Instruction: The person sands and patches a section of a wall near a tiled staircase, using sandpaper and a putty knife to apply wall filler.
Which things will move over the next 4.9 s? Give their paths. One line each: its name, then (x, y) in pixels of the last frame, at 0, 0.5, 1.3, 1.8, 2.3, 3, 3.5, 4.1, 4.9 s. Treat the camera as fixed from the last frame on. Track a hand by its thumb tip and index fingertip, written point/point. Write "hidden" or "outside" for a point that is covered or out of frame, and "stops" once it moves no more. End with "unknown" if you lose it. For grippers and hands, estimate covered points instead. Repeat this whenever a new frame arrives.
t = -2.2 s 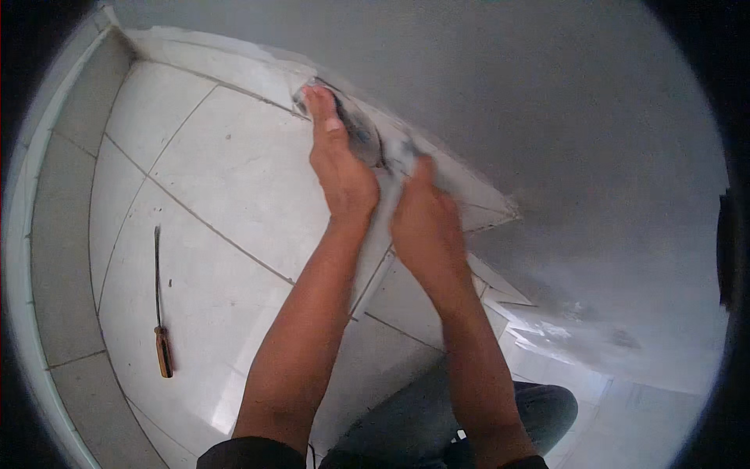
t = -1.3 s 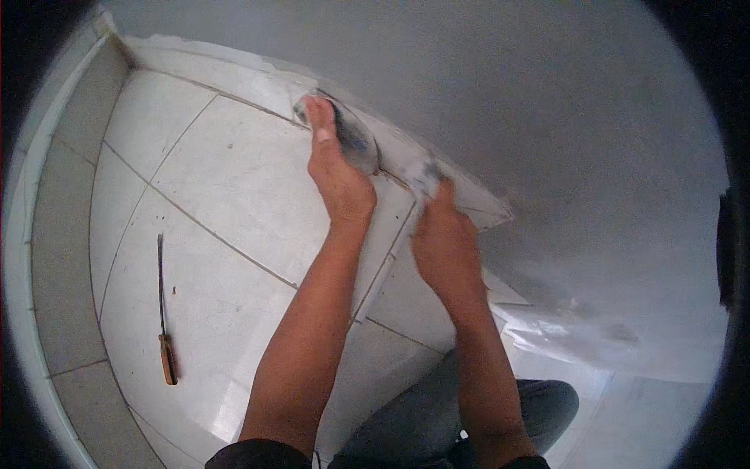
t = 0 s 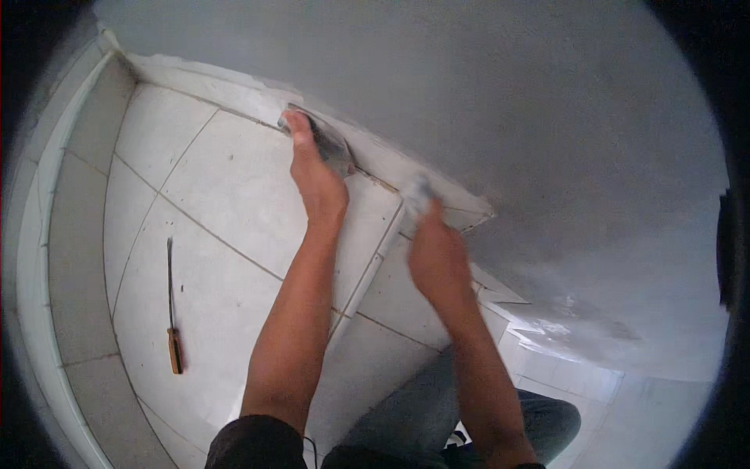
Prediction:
worn grey sandpaper piece: (325, 140) (370, 149) (338, 133) (395, 173) (407, 175) (313, 123) (306, 117) (309, 138) (257, 125)
metal putty knife: (421, 197) (566, 334) (545, 338) (544, 337) (548, 338) (545, 340) (541, 341) (529, 339) (364, 178)
left hand: (294, 146)/(300, 124) (403, 159)/(362, 134) (389, 144)/(339, 124) (426, 169)/(375, 141) (435, 169)/(386, 146) (305, 115)/(301, 110) (312, 106)/(298, 105) (272, 117)/(295, 110) (285, 136)/(256, 115)
right hand: (421, 229)/(433, 209) (564, 354)/(569, 338) (548, 355)/(552, 343) (548, 353)/(550, 342) (550, 355)/(553, 344) (547, 356)/(550, 347) (544, 360)/(546, 349) (530, 360)/(535, 342) (376, 194)/(366, 211)

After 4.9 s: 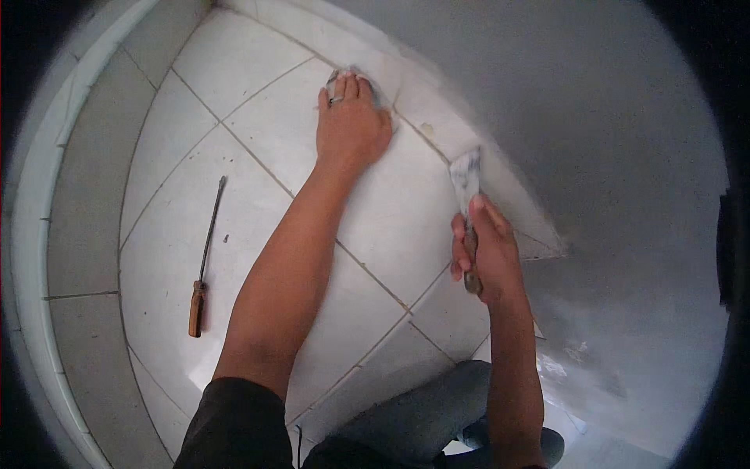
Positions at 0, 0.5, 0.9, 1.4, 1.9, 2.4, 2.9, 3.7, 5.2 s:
worn grey sandpaper piece: (355, 88) (354, 89) (358, 90) (361, 92) (364, 94) (365, 95) (369, 94) (359, 84) (356, 84)
metal putty knife: (468, 183) (441, 146) (437, 141) (441, 142) (449, 147) (428, 129) (491, 184) (456, 123) (507, 174)
left hand: (382, 109)/(356, 78) (423, 133)/(361, 76) (427, 137)/(360, 76) (426, 141)/(362, 77) (419, 139)/(365, 78) (418, 138)/(364, 76) (398, 123)/(366, 77) (390, 107)/(371, 82) (430, 126)/(366, 75)
right hand: (477, 203)/(456, 214) (446, 158)/(427, 176) (442, 159)/(424, 170) (443, 154)/(429, 171) (441, 154)/(425, 167) (440, 158)/(426, 162) (481, 211)/(487, 191) (465, 146)/(478, 134) (501, 198)/(516, 190)

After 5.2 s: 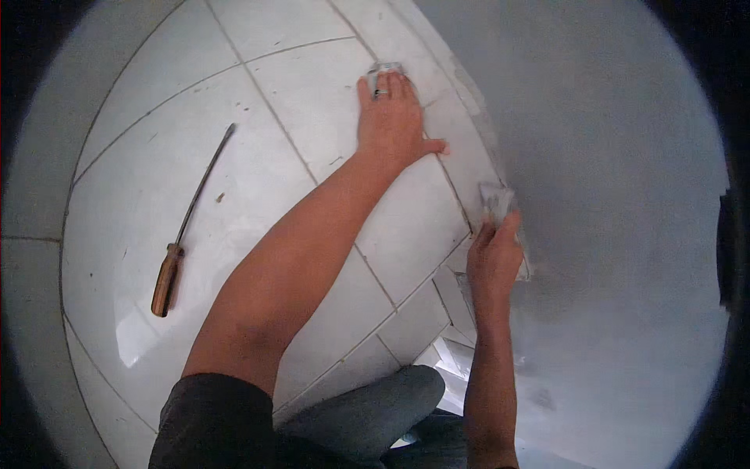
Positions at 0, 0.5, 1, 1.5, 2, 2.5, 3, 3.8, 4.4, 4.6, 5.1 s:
metal putty knife: (497, 204) (479, 225) (459, 167) (457, 163) (452, 155) (442, 142) (454, 160) (457, 160) (448, 153) (438, 126) (450, 155)
left hand: (441, 142)/(402, 75) (436, 138)/(399, 76) (438, 143)/(399, 78) (436, 145)/(399, 78) (432, 142)/(399, 77) (428, 136)/(395, 78) (425, 143)/(396, 78) (418, 128)/(394, 80) (428, 145)/(395, 74) (422, 129)/(395, 77) (423, 138)/(395, 77)
right hand: (487, 223)/(501, 219) (469, 242)/(472, 229) (449, 186)/(454, 178) (443, 182)/(448, 175) (443, 170)/(449, 165) (435, 164)/(441, 159) (443, 179)/(446, 180) (443, 176)/(447, 171) (434, 173)/(440, 171) (431, 157)/(435, 154) (434, 175)/(440, 173)

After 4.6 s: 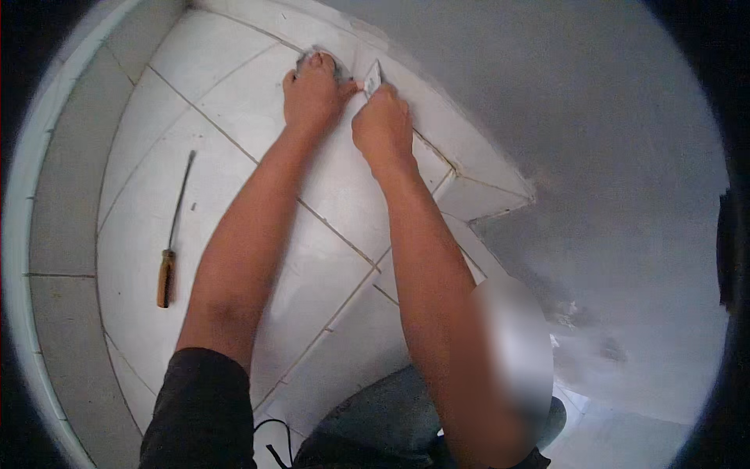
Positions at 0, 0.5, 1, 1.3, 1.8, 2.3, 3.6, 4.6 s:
worn grey sandpaper piece: (322, 66) (325, 66) (328, 66) (327, 68) (329, 67) (329, 65) (327, 67) (340, 82)
metal putty knife: (373, 80) (401, 102) (398, 100) (397, 99) (398, 99) (397, 99) (395, 101) (530, 331)
left hand: (369, 91)/(325, 58) (374, 99)/(326, 58) (377, 96)/(329, 58) (372, 97)/(331, 60) (362, 88)/(332, 61) (359, 86)/(331, 63) (356, 85)/(333, 62) (352, 95)/(343, 89)
right hand: (378, 110)/(384, 107) (392, 126)/(401, 123) (390, 132)/(401, 126) (391, 126)/(399, 122) (389, 130)/(400, 124) (390, 128)/(399, 122) (387, 124)/(400, 113) (526, 347)/(525, 335)

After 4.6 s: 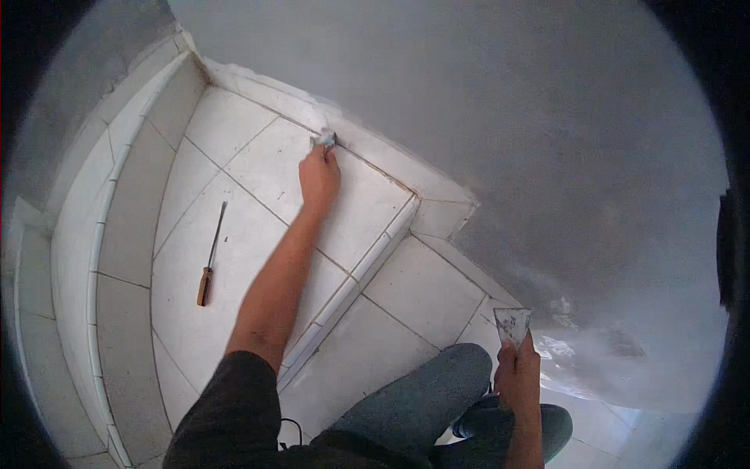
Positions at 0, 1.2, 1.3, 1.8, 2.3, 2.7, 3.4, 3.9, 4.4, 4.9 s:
worn grey sandpaper piece: (323, 142) (326, 145) (344, 155) (320, 140) (303, 131) (316, 136) stops
metal putty knife: (512, 328) (503, 350) (503, 348) (492, 349) (494, 348) (417, 256) (360, 150) (359, 151) (384, 164) (368, 153)
left hand: (333, 150)/(328, 147) (349, 162)/(339, 136) (357, 171)/(349, 143) (350, 156)/(335, 135) (323, 151)/(319, 127) (324, 152)/(326, 133) (358, 157)/(332, 135) (359, 157)/(333, 136) (347, 146)/(333, 134) (363, 159)/(332, 134)
right hand: (507, 344)/(510, 333) (500, 366)/(511, 352) (497, 364)/(508, 350) (491, 368)/(499, 353) (496, 361)/(484, 368) (436, 251)/(405, 282) (366, 148)/(356, 178) (365, 151)/(347, 180) (379, 169)/(379, 187) (362, 170)/(368, 172)

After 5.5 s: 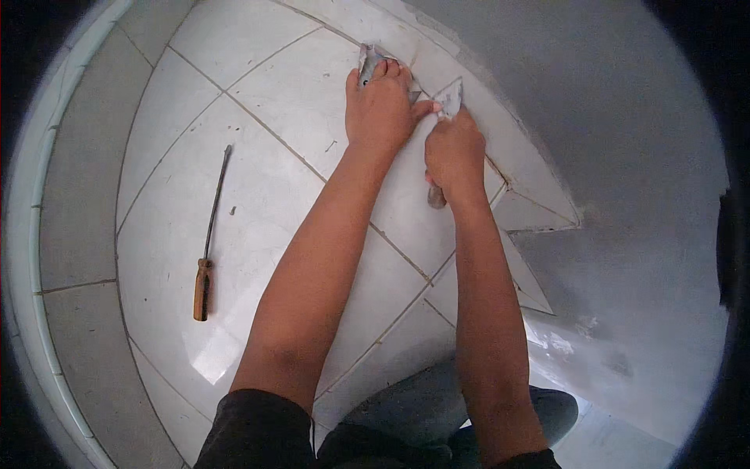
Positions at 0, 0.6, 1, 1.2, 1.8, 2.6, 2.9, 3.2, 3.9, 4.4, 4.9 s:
worn grey sandpaper piece: (383, 69) (376, 61) (443, 104) (532, 210) (526, 205) (471, 274) (453, 259) stops
metal putty knife: (449, 102) (526, 303) (546, 351) (555, 357) (561, 349) (551, 367) (558, 370) (527, 360) (491, 385) (503, 378) (504, 370)
left hand: (440, 109)/(406, 72) (394, 86)/(383, 62) (454, 124)/(443, 107) (529, 221)/(532, 191) (534, 219)/(529, 190) (444, 269)/(453, 255) (419, 282)/(438, 262) (420, 286)/(436, 268) (418, 287)/(438, 269) (415, 281)/(435, 265) (421, 285)/(439, 269)
right hand: (447, 124)/(448, 125) (524, 329)/(531, 309) (545, 369)/(545, 354) (551, 373)/(548, 358) (556, 371)/(554, 353) (548, 386)/(552, 363) (556, 381)/(560, 357) (532, 379)/(533, 362) (491, 404)/(497, 379) (503, 396)/(508, 373) (503, 390)/(505, 372)

